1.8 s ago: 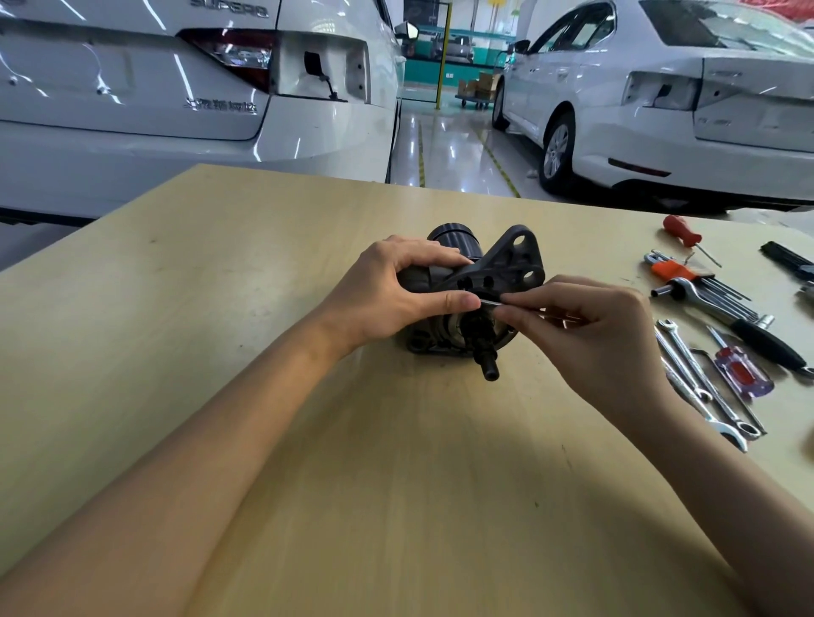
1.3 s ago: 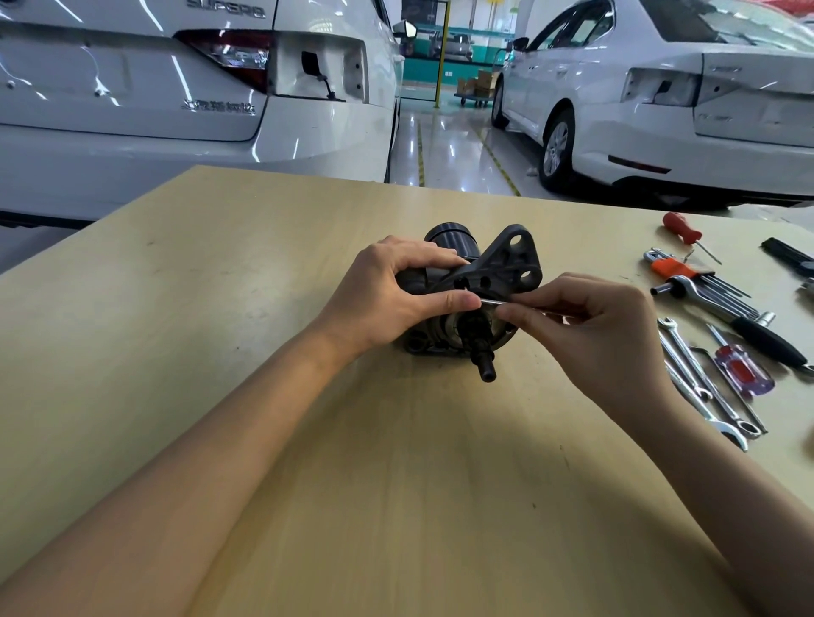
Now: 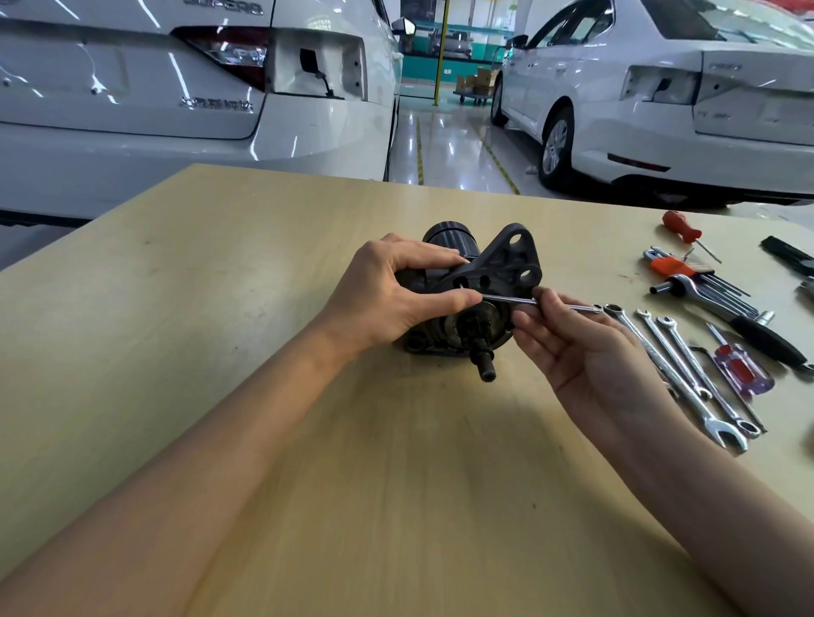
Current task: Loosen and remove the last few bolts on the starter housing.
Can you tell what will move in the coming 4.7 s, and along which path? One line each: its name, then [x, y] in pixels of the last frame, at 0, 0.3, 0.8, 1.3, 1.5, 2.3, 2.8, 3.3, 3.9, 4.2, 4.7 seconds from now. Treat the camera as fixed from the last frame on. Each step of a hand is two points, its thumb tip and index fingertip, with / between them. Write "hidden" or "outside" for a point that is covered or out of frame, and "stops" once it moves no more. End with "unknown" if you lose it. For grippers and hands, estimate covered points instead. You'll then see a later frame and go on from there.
black starter motor: [463, 294] [461, 293] [461, 292] [430, 336] [460, 291] stops
larger silver hex key: [532, 302] [538, 277] [502, 220] [373, 244] [505, 245] [530, 294] [531, 296] [537, 265] [514, 219] [519, 334] [495, 338]
left hand: [473, 298]/[468, 257] [474, 297]/[467, 259] [475, 294]/[469, 254] [429, 300]/[426, 300] [485, 319]/[477, 264] [465, 316]/[468, 258] [470, 311]/[455, 217] [473, 302]/[436, 194] [475, 318]/[454, 241] [470, 313]/[462, 256] [464, 305]/[464, 260]
right hand: [549, 298]/[536, 295] [546, 264]/[541, 267] [486, 202]/[485, 207] [407, 262]/[392, 259] [515, 211]/[495, 219] [543, 277]/[538, 285] [541, 284]/[536, 284] [546, 245]/[536, 256] [490, 245]/[470, 244] [496, 314]/[464, 330] [484, 329]/[458, 336]

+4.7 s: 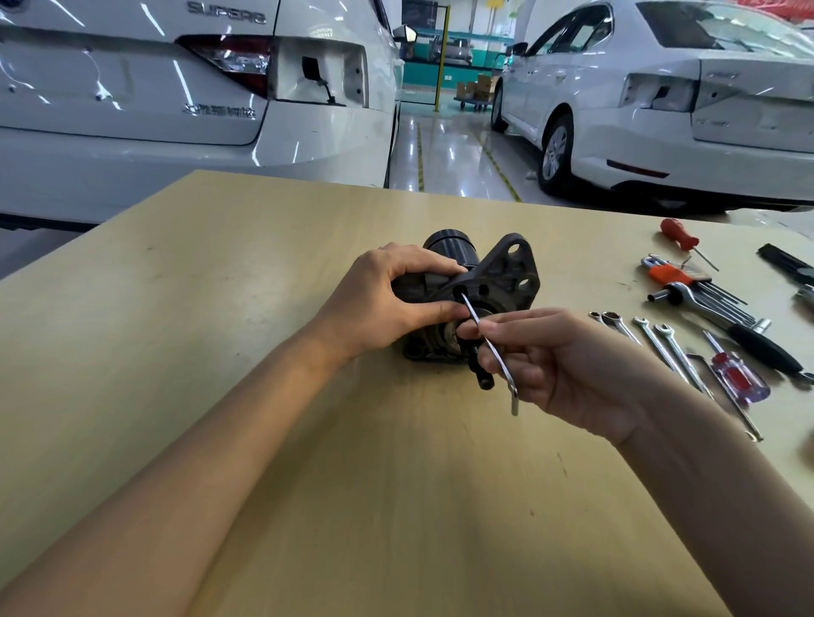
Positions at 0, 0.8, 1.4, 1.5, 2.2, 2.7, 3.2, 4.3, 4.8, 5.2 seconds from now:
larger silver hex key: [492, 347] [491, 366] [499, 350] [498, 355] [499, 350] [490, 353] [493, 357] [509, 331] [496, 310] [478, 302]
left hand: [463, 313]/[463, 269] [478, 288]/[454, 321] [464, 291]/[466, 317] [465, 290]/[466, 317] [461, 275]/[437, 275] [467, 311]/[473, 262] [484, 311]/[482, 261] [470, 316]/[468, 256] [475, 316]/[470, 259] [476, 311]/[467, 256]
right hand: [482, 338]/[457, 344] [470, 332]/[468, 351] [500, 367]/[493, 412] [504, 369]/[497, 419] [514, 360]/[485, 404] [501, 359]/[493, 401] [506, 366]/[496, 414] [527, 339]/[512, 347] [495, 296]/[486, 306] [482, 306]/[504, 340]

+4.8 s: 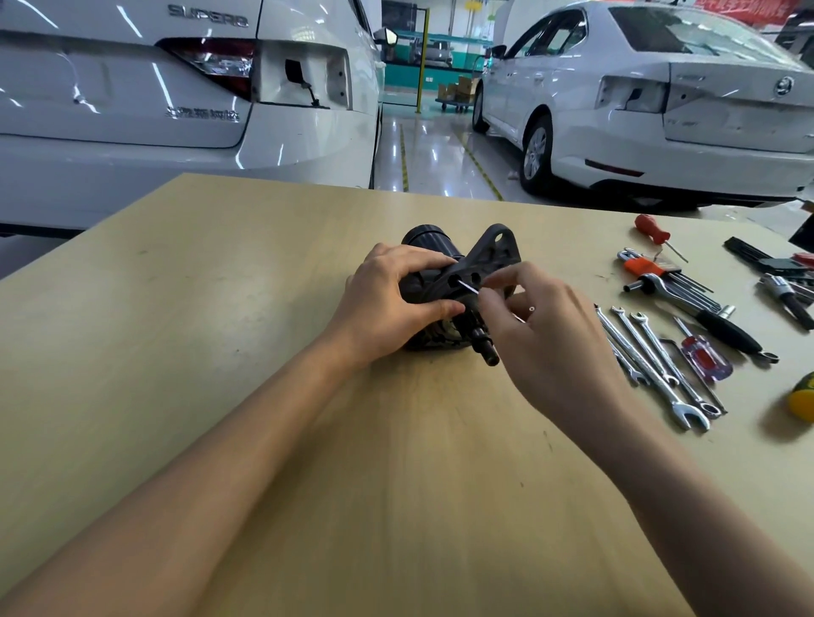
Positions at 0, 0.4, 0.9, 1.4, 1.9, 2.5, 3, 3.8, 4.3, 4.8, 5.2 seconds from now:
larger silver hex key: [483, 295] [467, 288] [471, 290] [489, 305] [555, 320] [568, 348] stops
thin hex key: [698, 377] [698, 377] [698, 377] [698, 377] [698, 377] [695, 372] [585, 310] [501, 286] [500, 288] [497, 282] [486, 236]
left hand: [464, 306]/[458, 253] [464, 301]/[455, 250] [465, 302]/[456, 253] [466, 297]/[451, 252] [454, 296]/[447, 250] [454, 299]/[446, 250] [453, 292]/[448, 249] [457, 303]/[454, 256] [461, 292]/[452, 253] [457, 290]/[451, 251] [454, 285]/[450, 247]
right hand: [482, 286]/[474, 296] [471, 296]/[491, 327] [508, 304]/[509, 324] [502, 301]/[494, 333] [555, 337]/[552, 321] [712, 405]/[749, 423] [624, 348]/[629, 352] [554, 297]/[549, 287] [547, 300]/[543, 286] [544, 290]/[536, 277] [493, 214]/[497, 210]

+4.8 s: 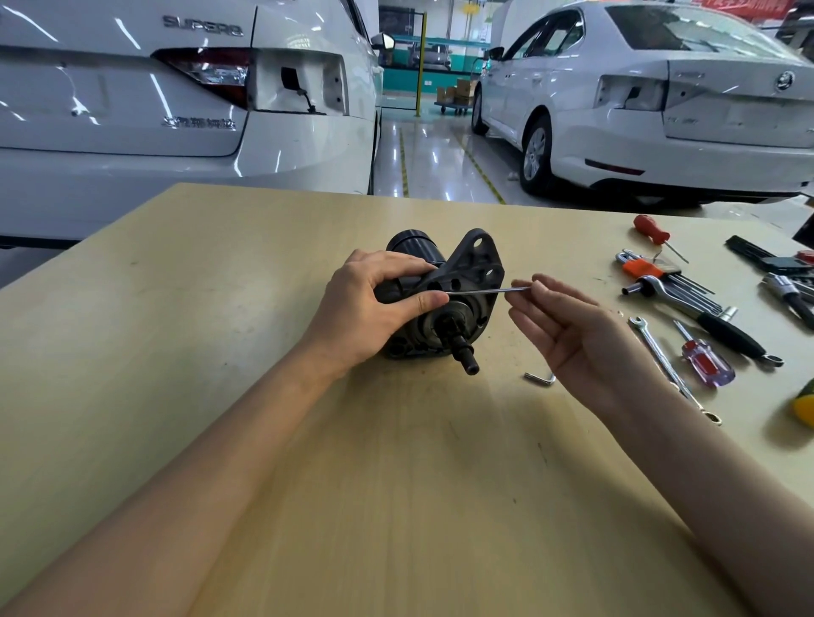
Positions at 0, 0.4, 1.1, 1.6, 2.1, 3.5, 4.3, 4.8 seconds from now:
black starter motor: [440, 296] [439, 296] [409, 340] [438, 297] stops
larger silver hex key: [547, 379] [547, 379] [547, 379] [547, 379] [547, 379] [547, 379] [554, 351] [633, 246]
thin hex key: [486, 291] [470, 246] [345, 266] [502, 277] [490, 286] [609, 340] [620, 387] [620, 387]
left hand: [448, 299]/[440, 259] [444, 294]/[440, 255] [406, 303]/[411, 296] [444, 306]/[436, 259] [452, 303]/[437, 263] [440, 303]/[435, 261] [438, 305]/[436, 259] [434, 309]/[434, 259]
right hand: [536, 298]/[528, 284] [481, 221]/[485, 217] [385, 265]/[366, 267] [526, 263]/[530, 263] [509, 281]/[518, 284] [626, 347]/[615, 353] [546, 342]/[576, 356] [609, 245]/[606, 254]

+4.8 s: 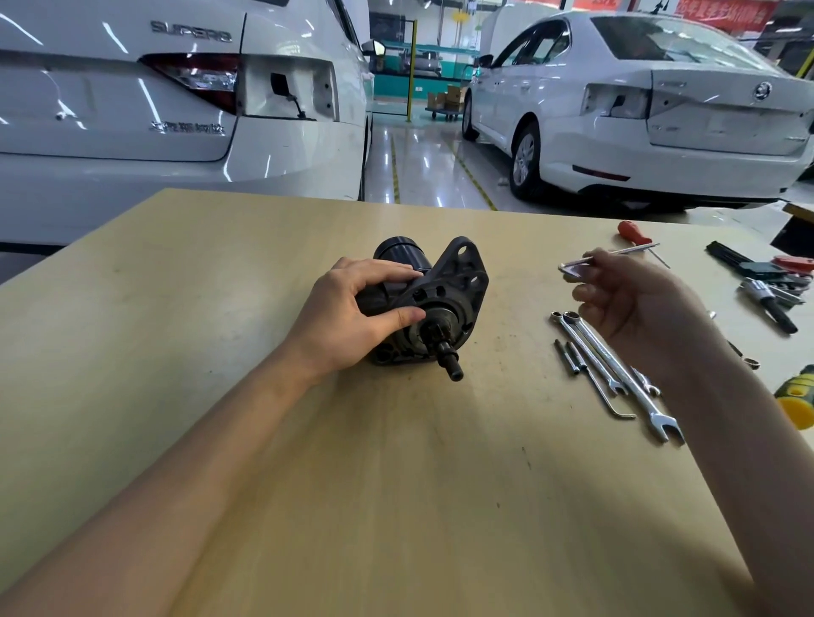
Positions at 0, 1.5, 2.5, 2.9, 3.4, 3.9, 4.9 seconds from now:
black starter motor: [424, 303] [423, 306] [424, 305] [423, 305] [420, 305] [412, 317] [426, 301]
larger silver hex key: [608, 256] [483, 303] [483, 325] [483, 299] [474, 265] [397, 230] [461, 340]
left hand: [420, 316]/[420, 267] [437, 319]/[428, 274] [432, 312]/[424, 272] [431, 305]/[424, 267] [431, 306]/[422, 266] [424, 308]/[423, 294] [447, 306]/[417, 262]
right hand: [590, 253]/[586, 262] [506, 295]/[501, 295] [491, 322]/[489, 326] [498, 289]/[502, 297] [491, 245]/[494, 251] [394, 219]/[384, 222] [467, 347]/[440, 358]

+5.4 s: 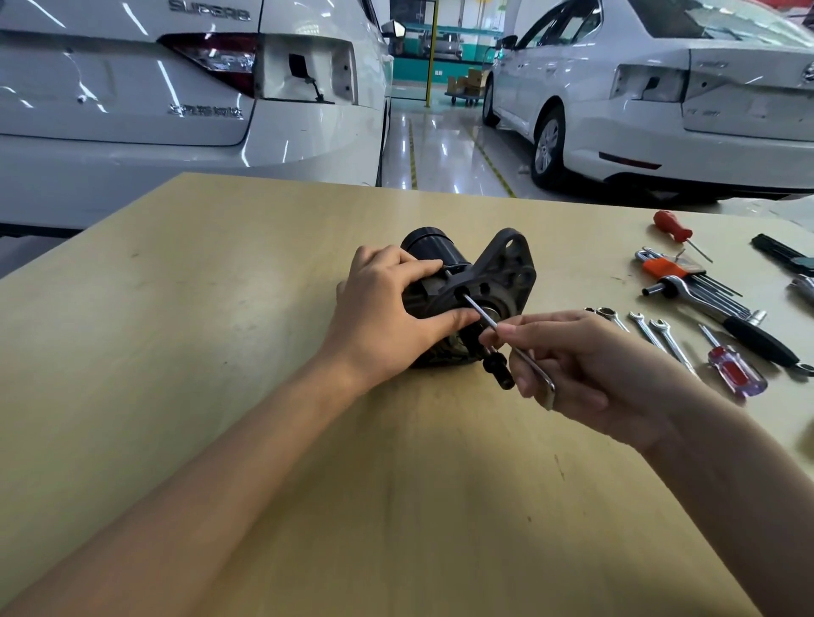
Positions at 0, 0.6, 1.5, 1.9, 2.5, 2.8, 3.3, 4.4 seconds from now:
black starter motor: [458, 295] [449, 292] [418, 299] [417, 297] [426, 300] [429, 297] [429, 296] [426, 291]
larger silver hex key: [514, 343] [527, 327] [512, 314] [463, 292] [490, 289] [486, 299] [475, 292] [511, 305]
left hand: [478, 309]/[444, 250] [489, 309]/[442, 259] [460, 311]/[473, 274] [457, 309]/[478, 275] [476, 314]/[468, 262] [466, 326]/[428, 265] [454, 329]/[424, 273] [448, 321]/[440, 264]
right hand: [504, 339]/[480, 356] [495, 304]/[488, 309] [484, 300]/[475, 306] [492, 309]/[476, 295] [511, 294]/[495, 293] [494, 299]/[490, 303] [480, 289]/[484, 313] [476, 289]/[477, 303]

